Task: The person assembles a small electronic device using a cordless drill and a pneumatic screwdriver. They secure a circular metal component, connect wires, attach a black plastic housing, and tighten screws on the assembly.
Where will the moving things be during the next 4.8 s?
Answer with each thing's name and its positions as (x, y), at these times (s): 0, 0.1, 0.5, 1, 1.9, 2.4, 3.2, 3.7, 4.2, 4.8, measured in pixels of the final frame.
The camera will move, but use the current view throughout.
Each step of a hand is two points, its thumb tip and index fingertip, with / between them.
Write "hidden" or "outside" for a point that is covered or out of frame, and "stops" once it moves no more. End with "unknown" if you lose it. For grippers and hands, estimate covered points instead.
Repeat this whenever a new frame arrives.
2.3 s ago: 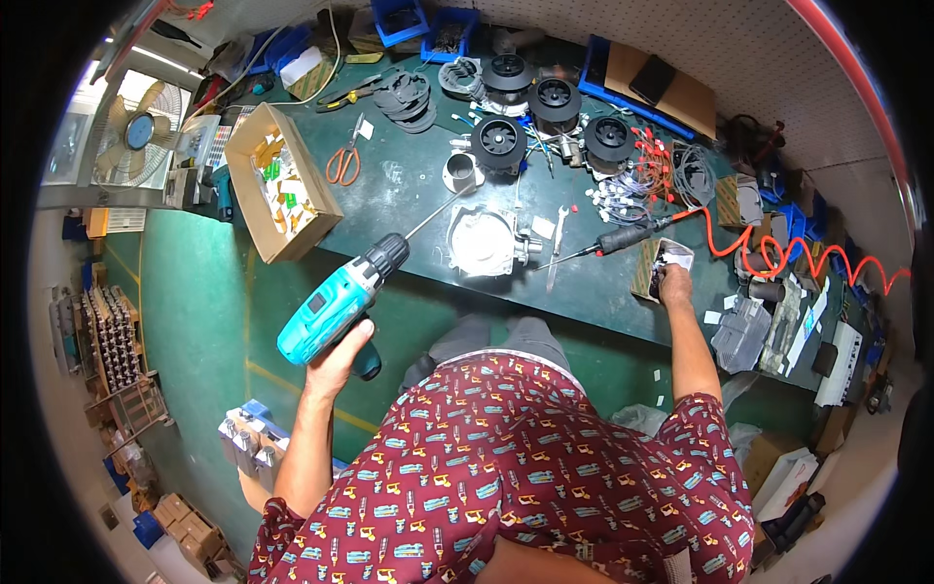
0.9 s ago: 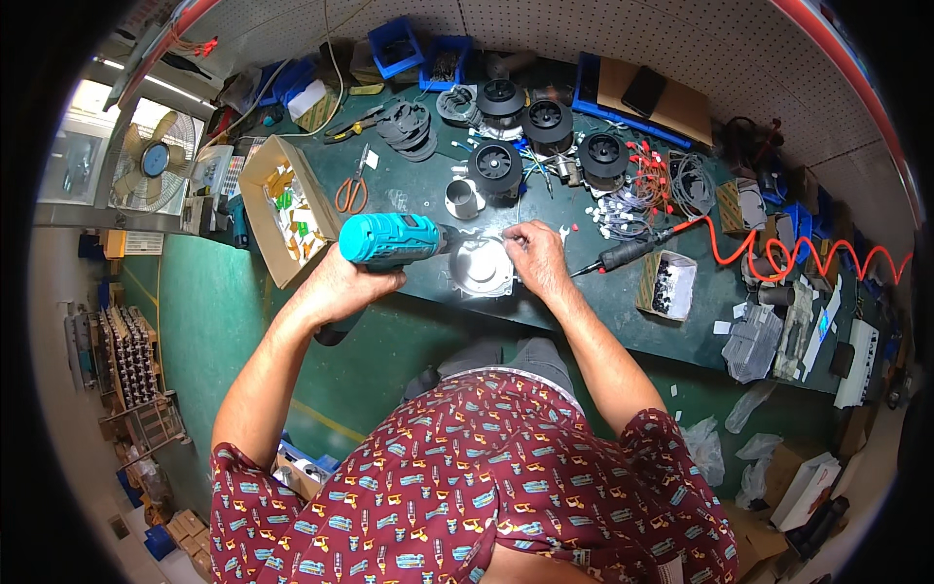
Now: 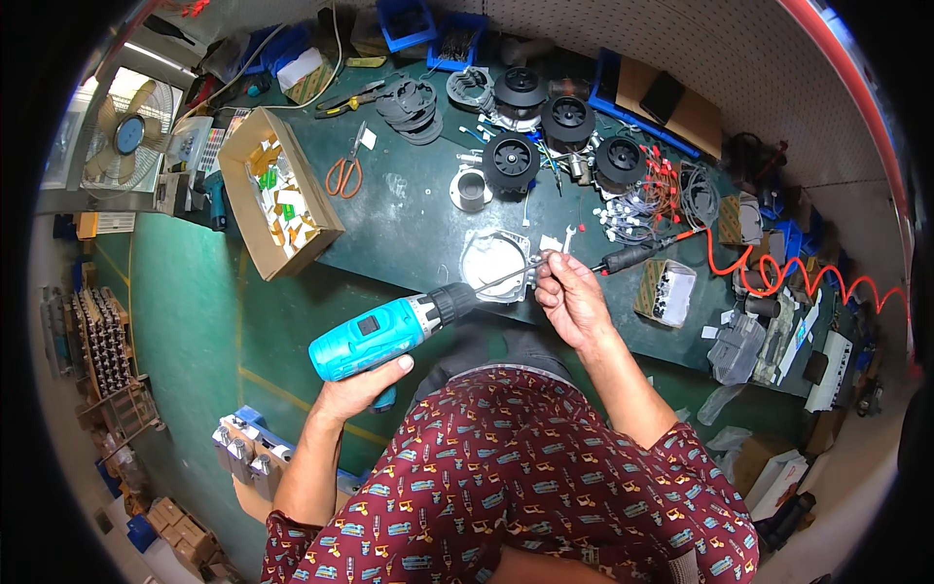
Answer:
teal cordless drill: (376, 337) (377, 343) (358, 325) (368, 284) (468, 225) (359, 314) (336, 328) (363, 302) (422, 310) (402, 327)
left hand: (407, 362)/(399, 341) (406, 369)/(399, 346) (385, 346)/(381, 327) (393, 316)/(389, 289) (439, 274)/(447, 238) (394, 346)/(388, 321) (364, 359)/(360, 330) (373, 340)/(377, 309) (395, 335)/(403, 308) (405, 365)/(397, 344)
right hand: (554, 258)/(545, 258) (554, 261)/(546, 263) (537, 247)/(546, 230) (523, 257)/(518, 236) (515, 250)/(513, 229) (547, 238)/(542, 242) (535, 281)/(520, 274) (504, 287)/(494, 278) (525, 251)/(527, 225) (550, 254)/(555, 233)

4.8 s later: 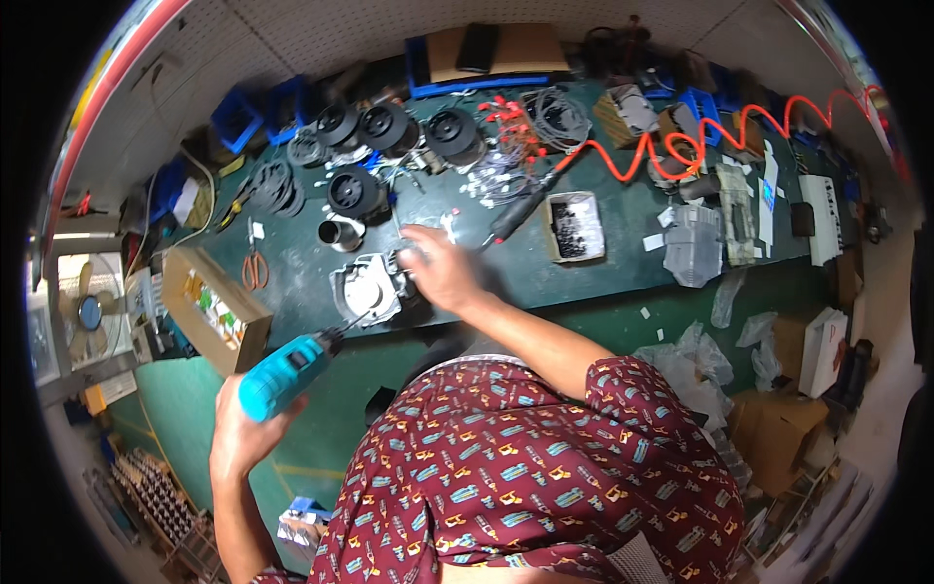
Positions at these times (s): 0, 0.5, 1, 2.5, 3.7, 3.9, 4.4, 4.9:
teal cordless drill: (285, 375) (265, 386) (266, 399) (286, 401) (240, 335) (266, 356) (285, 366) (270, 383)
left hand: (298, 404)/(287, 390) (299, 408)/(283, 387) (299, 411)/(286, 393) (306, 417)/(293, 401) (267, 365)/(262, 327) (298, 378)/(287, 351) (316, 384)/(306, 361) (300, 400)/(292, 378)
right hand: (407, 254)/(406, 232) (567, 246)/(569, 240) (545, 214)/(544, 208) (388, 260)/(393, 240) (429, 233)/(419, 222) (432, 234)/(426, 228) (424, 244)/(416, 239) (410, 251)/(410, 237)

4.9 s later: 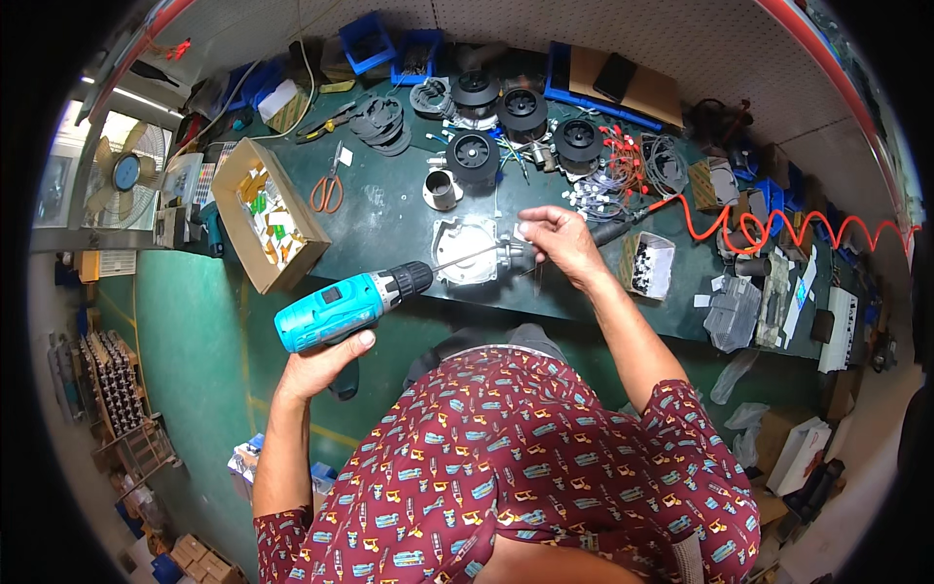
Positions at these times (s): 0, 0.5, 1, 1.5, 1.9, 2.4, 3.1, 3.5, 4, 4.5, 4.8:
teal cordless drill: (339, 310) (380, 307) (447, 289) (298, 277) (367, 254) (391, 237) hidden hidden (432, 253) stops
black pneumatic screwdriver with orange hose: (610, 231) (610, 231) (610, 231) (610, 231) (610, 231) (628, 229) (659, 223) (657, 180) (420, 159) (409, 193) (409, 191)
left hand: (371, 337)/(364, 313) (402, 339)/(397, 310) (413, 311)/(418, 287) (322, 307)/(317, 282) (369, 284)/(352, 256) (380, 264)/(369, 234) (605, 217)/(609, 169) (648, 198)/(655, 184) (442, 142)/(436, 127) (445, 188)/(434, 171) (446, 186)/(434, 169)
right hand: (520, 232)/(519, 220) (494, 243)/(494, 226) (486, 242)/(489, 234) (572, 237)/(575, 234) (580, 250)/(595, 249) (598, 229)/(597, 243) (620, 217)/(633, 229) (572, 227)/(606, 209) (491, 238)/(504, 212) (502, 242)/(508, 220) (507, 242)/(512, 221)

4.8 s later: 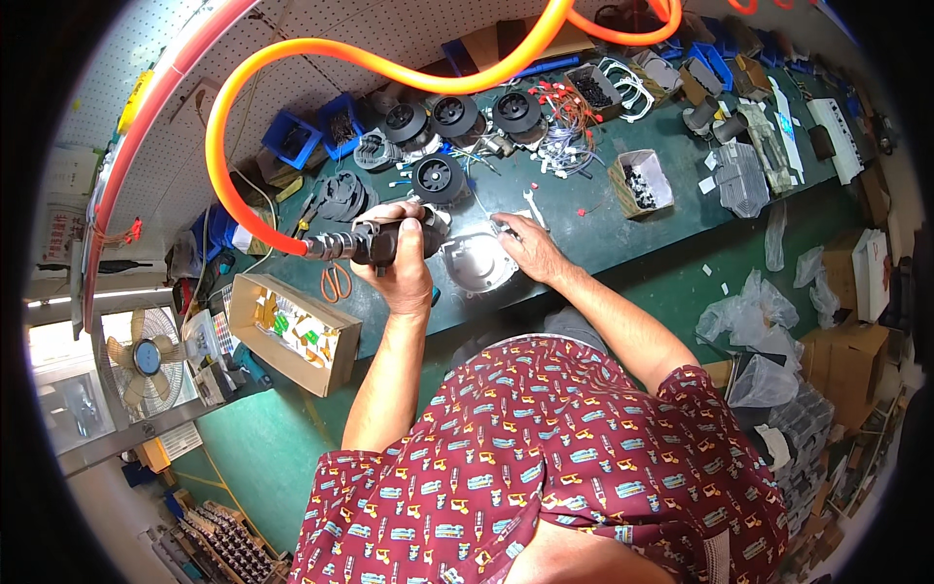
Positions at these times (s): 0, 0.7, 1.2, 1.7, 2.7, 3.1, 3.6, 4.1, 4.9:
black pneumatic screwdriver with orange hose: (376, 242) (428, 204) (396, 254) (409, 337) (435, 332) (429, 314) (394, 325) (392, 336) (386, 291)
left hand: (411, 221)/(393, 213) (469, 200)/(462, 190) (434, 227)/(417, 209) (441, 306)/(414, 297) (470, 296)/(455, 292) (464, 287)/(446, 275) (420, 296)/(398, 284) (418, 303)/(393, 296) (423, 268)/(408, 262)

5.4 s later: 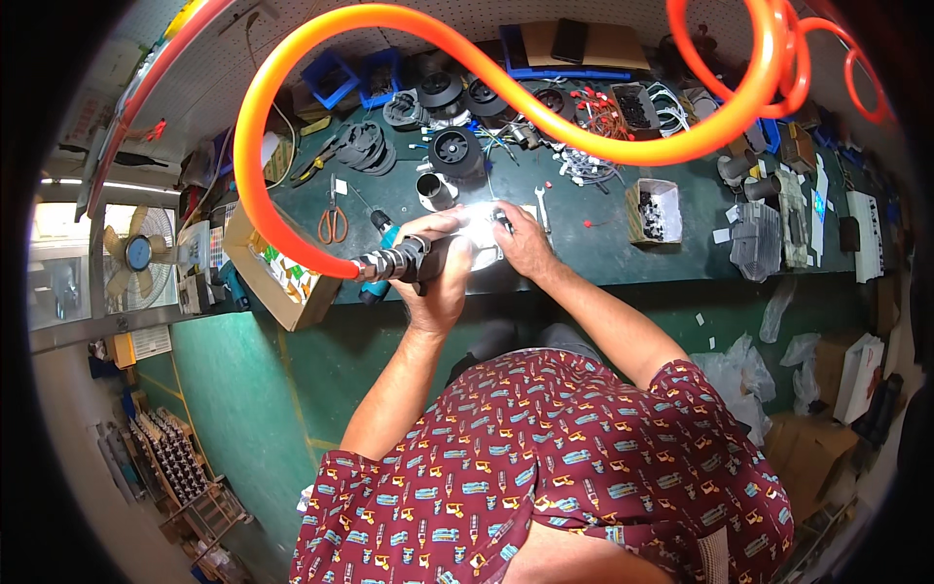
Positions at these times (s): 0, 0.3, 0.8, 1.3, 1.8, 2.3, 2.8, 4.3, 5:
black pneumatic screwdriver with orange hose: (413, 258) (425, 259) (495, 247) (463, 231) (612, 180) (605, 197) stops
wired probe with blue connector: hidden hidden hidden hidden hidden hidden hidden (414, 248) (407, 277)
left hand: (467, 243)/(443, 222) (471, 243)/(450, 222) (532, 243)/(520, 220) (494, 226)/(482, 203) (604, 213)/(592, 173) (442, 286)/(440, 275) (428, 219)/(425, 208) (415, 248)/(415, 252) (441, 244)/(442, 256)
right hand: (496, 227)/(497, 204) (501, 226)/(500, 202) (501, 236)/(501, 208) (483, 226)/(485, 202) (572, 218)/(582, 210) (592, 225)/(608, 211) (503, 163)/(509, 159) (497, 234)/(517, 206) (496, 226)/(499, 204)

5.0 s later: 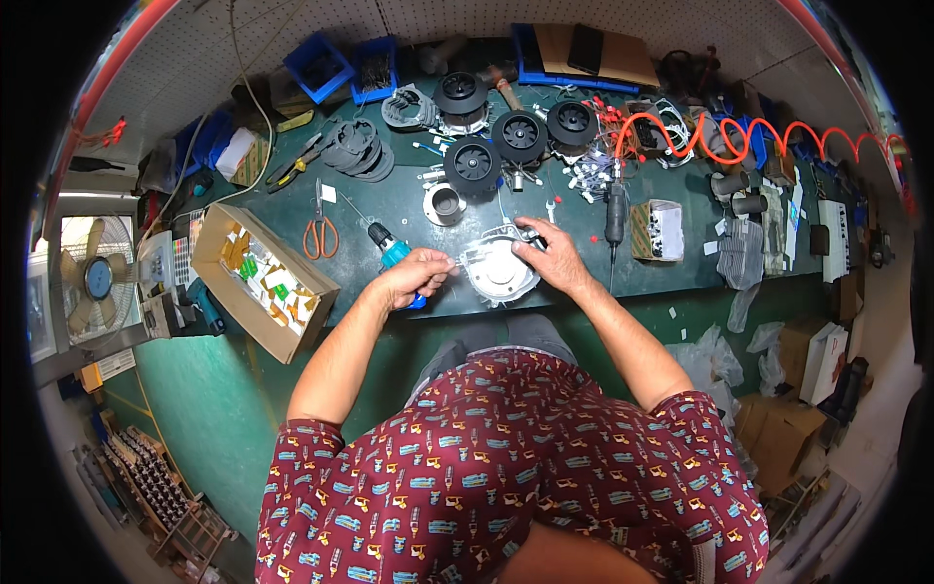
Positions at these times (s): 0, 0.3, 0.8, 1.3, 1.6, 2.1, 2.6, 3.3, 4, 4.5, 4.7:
round silver metal housing: (499, 269) (498, 268) (487, 267) (473, 261) (474, 258) (491, 266) stops
wired probe with blue connector: (417, 299) (414, 301) (407, 305) (409, 306) (409, 307) (410, 309) hidden hidden (423, 273) (448, 264) (421, 280)
left hand: (454, 262)/(454, 275) (455, 267)/(453, 273) (443, 262)/(443, 271) (426, 255)/(420, 259) (437, 261)/(430, 265) (450, 264)/(450, 279) (451, 265)/(443, 267) (453, 279)/(451, 252) (417, 281)/(412, 289) (435, 271)/(437, 285) (405, 288)/(398, 289)
right hand: (517, 246)/(517, 222) (515, 248)/(516, 223) (502, 248)/(503, 221) (485, 240)/(488, 215) (487, 238)/(490, 214) (507, 246)/(506, 221) stops

